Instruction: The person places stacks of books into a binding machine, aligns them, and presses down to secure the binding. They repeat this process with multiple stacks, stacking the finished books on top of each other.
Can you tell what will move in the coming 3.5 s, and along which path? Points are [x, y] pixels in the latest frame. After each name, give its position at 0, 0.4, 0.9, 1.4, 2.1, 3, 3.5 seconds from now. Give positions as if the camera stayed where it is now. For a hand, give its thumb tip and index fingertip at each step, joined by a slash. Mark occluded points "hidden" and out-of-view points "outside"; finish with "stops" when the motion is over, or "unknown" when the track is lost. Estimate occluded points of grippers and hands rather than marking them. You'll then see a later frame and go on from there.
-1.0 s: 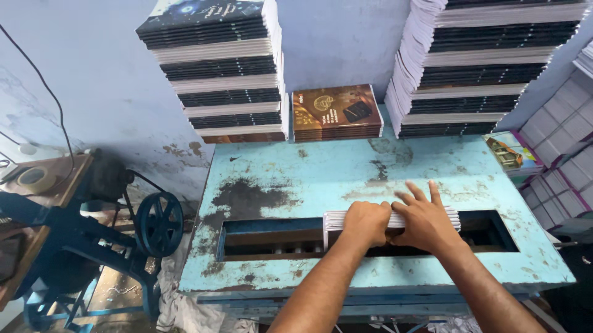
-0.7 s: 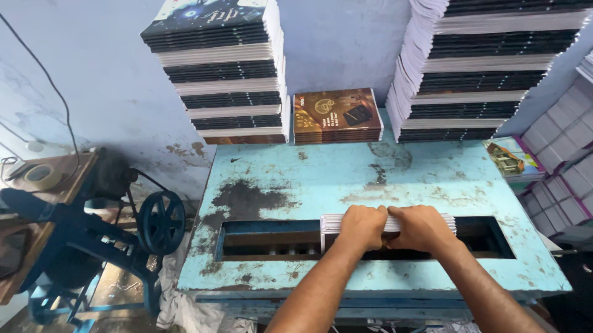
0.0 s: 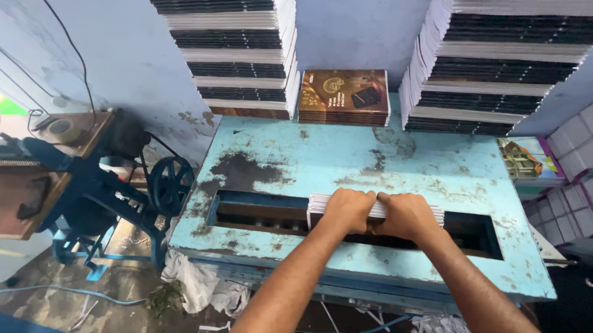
left hand: [368, 228]/[366, 203] [365, 225]/[368, 201] [366, 226]/[370, 198] [367, 223]/[370, 198] [369, 224]/[374, 194] [367, 223]/[370, 199] [368, 223]/[370, 199]

